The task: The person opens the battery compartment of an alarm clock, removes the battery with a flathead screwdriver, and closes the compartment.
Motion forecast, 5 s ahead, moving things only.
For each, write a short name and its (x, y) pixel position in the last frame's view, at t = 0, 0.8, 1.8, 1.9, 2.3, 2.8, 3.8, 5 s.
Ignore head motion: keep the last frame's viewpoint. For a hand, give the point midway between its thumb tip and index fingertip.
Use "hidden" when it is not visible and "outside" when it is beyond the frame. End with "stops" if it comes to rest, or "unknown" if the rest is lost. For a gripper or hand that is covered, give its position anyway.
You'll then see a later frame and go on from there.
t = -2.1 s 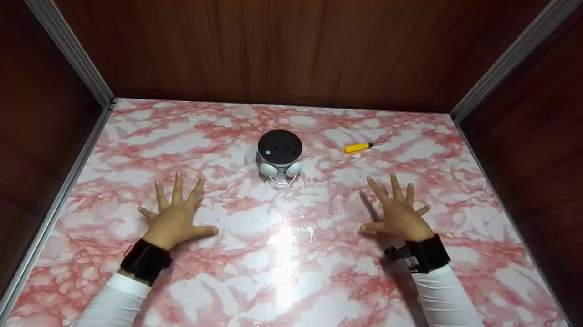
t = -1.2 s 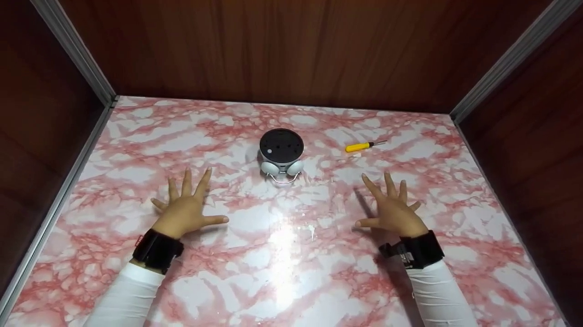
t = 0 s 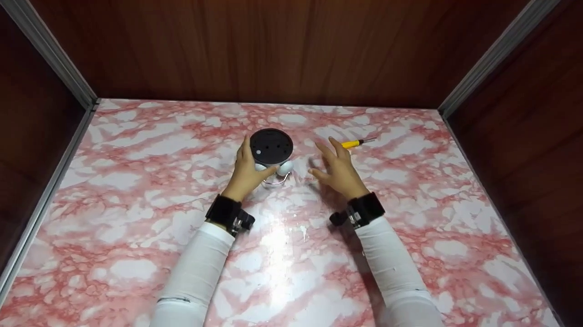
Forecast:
right hand: (317, 154) (289, 139) (270, 131) stops

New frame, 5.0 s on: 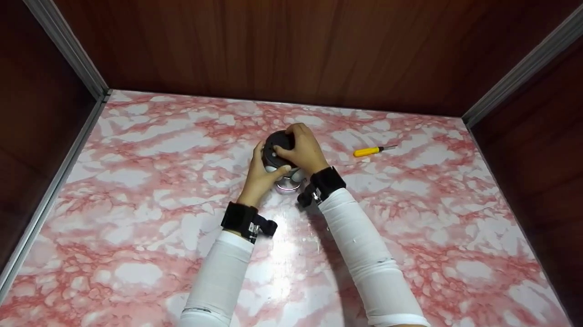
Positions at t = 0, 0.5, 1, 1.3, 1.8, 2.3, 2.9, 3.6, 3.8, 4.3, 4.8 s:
black battery cover: (284, 137) (285, 137) (285, 136) (286, 135) (286, 134) (287, 133) (299, 130) (326, 132) (333, 133) (344, 138) (345, 140)
right hand: (285, 138) (287, 136) (291, 130) (292, 130) (292, 130) (293, 129) (308, 123) (336, 126) (340, 129) (355, 132) (355, 135)

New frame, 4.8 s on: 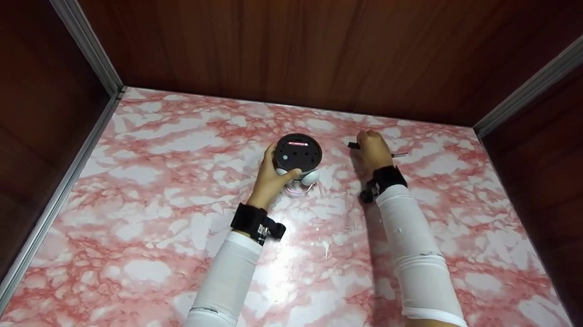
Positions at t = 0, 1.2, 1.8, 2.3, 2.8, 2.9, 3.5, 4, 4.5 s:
yellow-handled screwdriver: (394, 155) (394, 155) (394, 155) (394, 155) (394, 155) (368, 160) stops
right hand: (366, 141) (364, 145) (366, 146) (371, 148) (372, 153) (371, 155) stops

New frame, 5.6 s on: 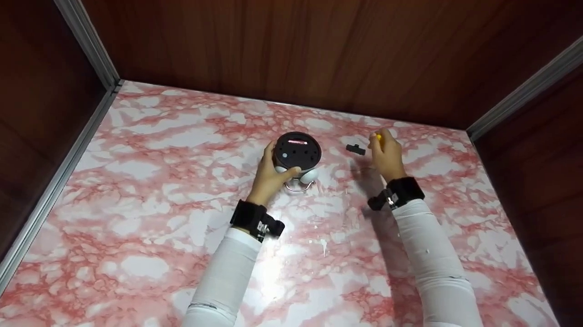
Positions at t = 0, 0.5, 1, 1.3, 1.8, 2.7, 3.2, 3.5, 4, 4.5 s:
yellow-handled screwdriver: (379, 140) (379, 135) (362, 137) (355, 136) (338, 134) (320, 133) (326, 128) (331, 130) (338, 133) (352, 137)
right hand: (376, 134) (374, 128) (372, 123) (364, 121) (351, 120) (330, 121) (312, 114) (321, 107) (335, 109) (353, 114)

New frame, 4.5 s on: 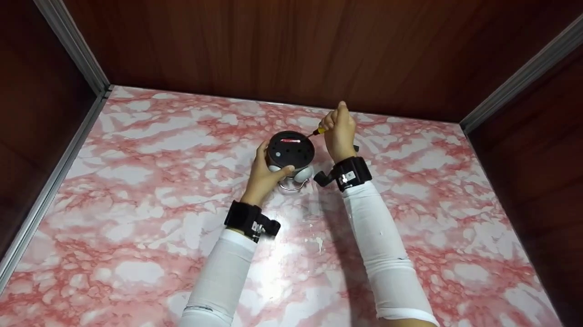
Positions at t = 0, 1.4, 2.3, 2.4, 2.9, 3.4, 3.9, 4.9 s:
yellow-handled screwdriver: (321, 131) (326, 140) (326, 136) (326, 136) (328, 136) (331, 135) (346, 136) (371, 145)
right hand: (343, 111) (358, 132) (357, 128) (358, 128) (358, 128) (361, 127) (377, 126) (394, 135)

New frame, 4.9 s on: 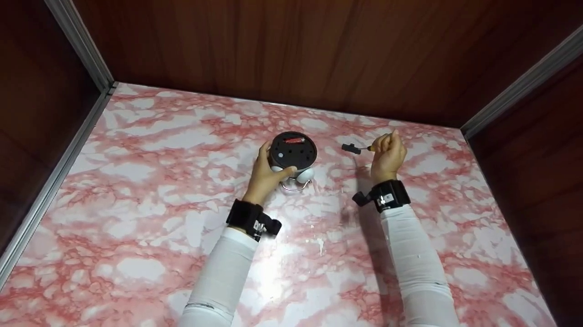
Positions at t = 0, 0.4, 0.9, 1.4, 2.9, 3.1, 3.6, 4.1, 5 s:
yellow-handled screwdriver: (373, 148) (377, 150) (376, 153) (376, 154) (354, 160) (353, 161) (353, 161) (353, 162) (358, 159)
right hand: (397, 138) (394, 141) (382, 144) (375, 147) (344, 162) (344, 163) (343, 164) (343, 164) (324, 149)

